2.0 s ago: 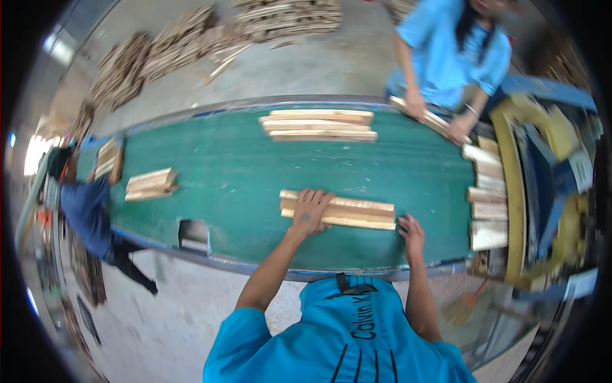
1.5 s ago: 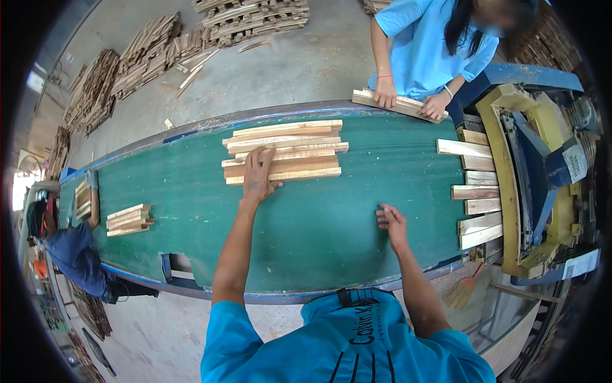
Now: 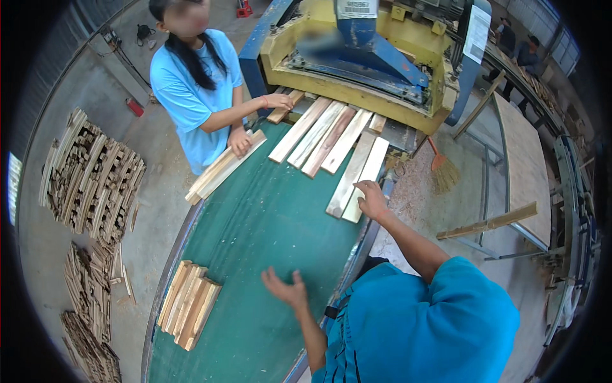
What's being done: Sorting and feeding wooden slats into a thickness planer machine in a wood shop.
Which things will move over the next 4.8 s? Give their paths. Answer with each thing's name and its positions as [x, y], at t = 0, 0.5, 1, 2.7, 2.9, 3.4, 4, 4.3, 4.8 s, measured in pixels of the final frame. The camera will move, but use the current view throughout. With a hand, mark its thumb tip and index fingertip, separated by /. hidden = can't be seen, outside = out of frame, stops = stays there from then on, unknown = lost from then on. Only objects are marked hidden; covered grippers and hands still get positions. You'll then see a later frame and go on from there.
bundle of pale wooden slats: [358, 177] [366, 179] [345, 228] [322, 243] [322, 244] [313, 260] [312, 263] [308, 262] [275, 253]
pair of wooden slats: [337, 141] [337, 141] [337, 141] [300, 185] [298, 186] [293, 230] [296, 259] [297, 256] [265, 246]
left hand: [297, 273]/[270, 268] [354, 237]/[332, 204] [332, 281]/[312, 254] [317, 285]/[295, 280] [316, 284]/[294, 280] [312, 291]/[263, 292] [307, 291]/[270, 281] [301, 299]/[268, 286] [285, 268]/[259, 246]
right hand: [358, 200]/[354, 188] [357, 224]/[344, 210] [350, 237]/[324, 226] [325, 202]/[289, 187] [318, 203]/[284, 180] [307, 238]/[289, 225] [308, 228]/[307, 224] [331, 222]/[329, 210] [323, 218]/[318, 213]

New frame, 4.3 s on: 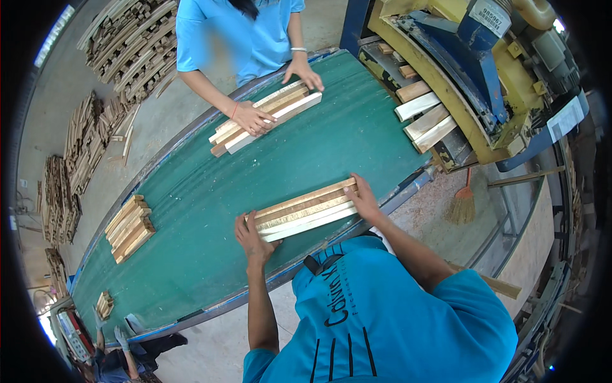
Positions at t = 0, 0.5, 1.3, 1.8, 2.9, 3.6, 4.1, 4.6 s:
bundle of pale wooden slats: [306, 211] [280, 184] [263, 153] [260, 156] [242, 170] [215, 188] stops
pair of wooden slats: [304, 201] [278, 174] hidden hidden hidden hidden hidden hidden
bundle of wooden slats: hidden [432, 129] [432, 129] [432, 129] [432, 129] [415, 143] [385, 173] [373, 176]
left hand: [277, 241]/[255, 212] [280, 203]/[269, 168] [266, 172]/[245, 131] [260, 175]/[242, 137] [258, 183]/[248, 155] [357, 200]/[334, 177] [345, 211]/[323, 187] [340, 203]/[319, 191]
right hand: [349, 186]/[353, 174] [344, 178]/[341, 171] [310, 102]/[307, 99] [268, 108]/[266, 109] [400, 185]/[398, 169] [406, 162]/[394, 134] [368, 197]/[355, 166] [361, 193]/[352, 172]

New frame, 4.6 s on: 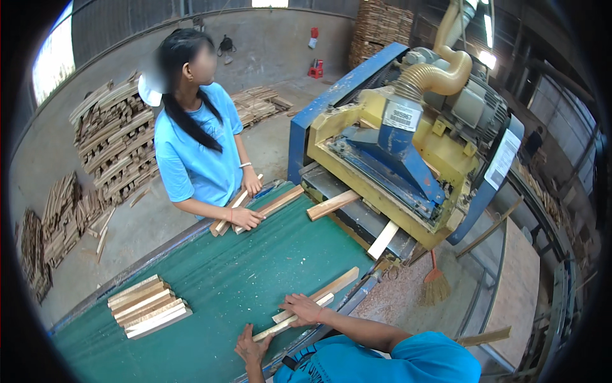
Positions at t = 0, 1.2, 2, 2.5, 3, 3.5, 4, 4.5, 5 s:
bundle of wooden slats: [299, 310] [295, 322] [285, 324] [277, 322] [268, 331] [277, 324] [279, 325] [293, 319] [282, 325]
pale wooden slat: [383, 240] [365, 253] [286, 313] [276, 316] [267, 324] hidden hidden hidden hidden
pair of wooden slats: hidden hidden hidden [350, 240] [350, 240] [350, 240] [349, 240] [311, 274] [281, 305]
left hand: [273, 337]/[250, 327] [271, 343]/[261, 332] [264, 342]/[243, 322] [265, 339]/[238, 318] [257, 345]/[231, 324] [259, 343]/[233, 326] [259, 347]/[241, 335] [273, 338]/[253, 324] [269, 339]/[236, 320]
right hand: [292, 326]/[280, 307] [337, 273]/[332, 259] [315, 303]/[311, 292] [315, 328]/[300, 303] [307, 328]/[294, 313] [307, 311]/[298, 293] [345, 274]/[323, 254] [305, 295]/[287, 277] [276, 309]/[272, 297]

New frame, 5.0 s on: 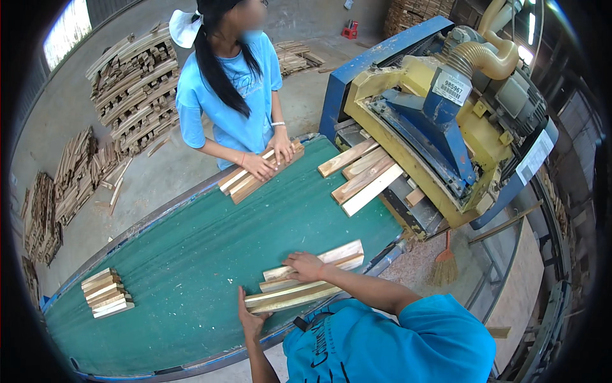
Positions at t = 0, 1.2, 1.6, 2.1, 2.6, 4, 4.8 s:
bundle of wooden slats: [295, 297] [307, 284] [295, 283] [297, 281] [294, 290] [265, 318] [260, 305]
pair of wooden slats: [314, 266] [302, 277] [291, 273] [293, 273] [291, 280] hidden hidden
pair of wooden slats: [368, 186] [368, 186] [347, 197] [307, 236] [300, 247] [266, 297] [248, 293]
left hand: [275, 313]/[240, 288] [280, 311]/[245, 288] [275, 317]/[241, 292] [281, 311]/[246, 284] [271, 316]/[236, 289] [274, 320]/[267, 283] [277, 321]/[271, 282]
right hand: [288, 278]/[284, 264] [328, 270]/[311, 240] [331, 227]/[307, 210] [287, 269]/[264, 250] [324, 256]/[297, 233] [281, 289]/[275, 271] [281, 281]/[277, 269]

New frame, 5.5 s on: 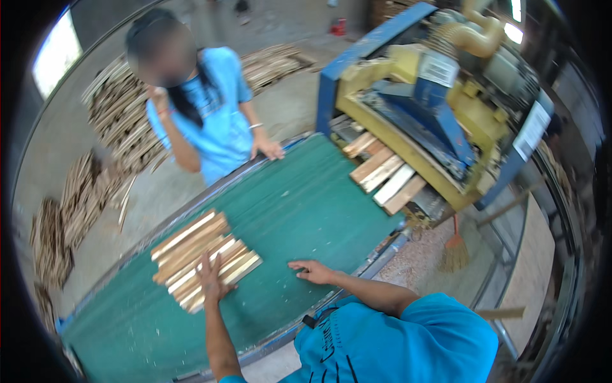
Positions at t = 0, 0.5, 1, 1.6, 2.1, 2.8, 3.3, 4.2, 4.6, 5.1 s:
bundle of wooden slats: [399, 190] [399, 190] [399, 190] [399, 190] [399, 190] [399, 190] [377, 208] [358, 223] stops
left hand: [237, 290]/[218, 255] [268, 287]/[258, 267] [279, 283]/[269, 274] [265, 288]/[258, 280] [255, 290]/[250, 285] [247, 291]/[242, 288] [240, 294]/[227, 288] [336, 269]/[315, 239] [334, 275]/[312, 245] [329, 280]/[312, 252]
right hand: [297, 275]/[288, 264] [303, 272]/[291, 266] [299, 280]/[287, 277] [298, 284]/[285, 283] [299, 286]/[288, 285] [359, 239]/[343, 219] [365, 238]/[350, 218] [350, 215]/[341, 196] [335, 230]/[329, 215] [338, 218]/[327, 205]

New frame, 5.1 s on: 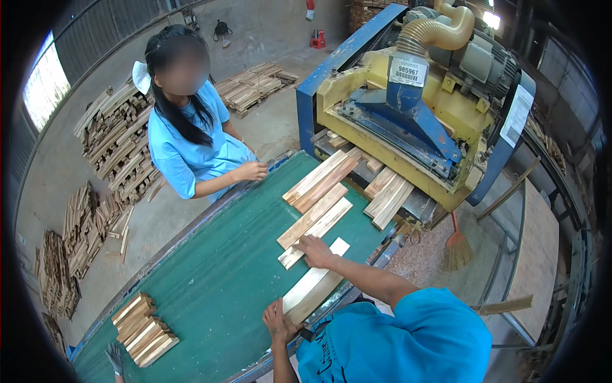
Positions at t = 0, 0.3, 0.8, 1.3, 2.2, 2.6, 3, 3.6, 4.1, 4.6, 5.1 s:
bundle of wooden slats: [314, 284] [316, 290] [314, 286] [317, 269] [308, 268] [301, 267] [302, 266] [325, 261] [330, 253] [327, 250] [319, 260]
pale wooden slat: [316, 233] [317, 232] [316, 241] [315, 261] [302, 260] hidden hidden hidden hidden hidden hidden
light brown wooden slat: [313, 216] [313, 216] [313, 216] [313, 216] [289, 227] [297, 255] [298, 254] [323, 246] hidden hidden hidden
pale wooden slat: [393, 206] [393, 206] [393, 206] [393, 206] [393, 206] [393, 206] [393, 206] [381, 212] [336, 250] [317, 271] [292, 285]
left hand: [304, 326]/[280, 300] [297, 324]/[284, 310] [295, 320]/[281, 308] [304, 300]/[290, 284] [296, 306]/[282, 288] [299, 304]/[279, 284] [295, 307]/[275, 290] [305, 307]/[292, 290] [309, 300]/[294, 276] [309, 305]/[293, 283] [311, 304]/[294, 282]
right hand: [308, 259]/[294, 246] [312, 251]/[300, 234] [296, 253]/[301, 252] [301, 281]/[298, 275] [293, 249]/[283, 237] [295, 282]/[296, 280] [364, 224]/[355, 211] [374, 229]/[361, 213] [314, 266]/[313, 264] [349, 238]/[347, 239] [329, 257]/[321, 249]

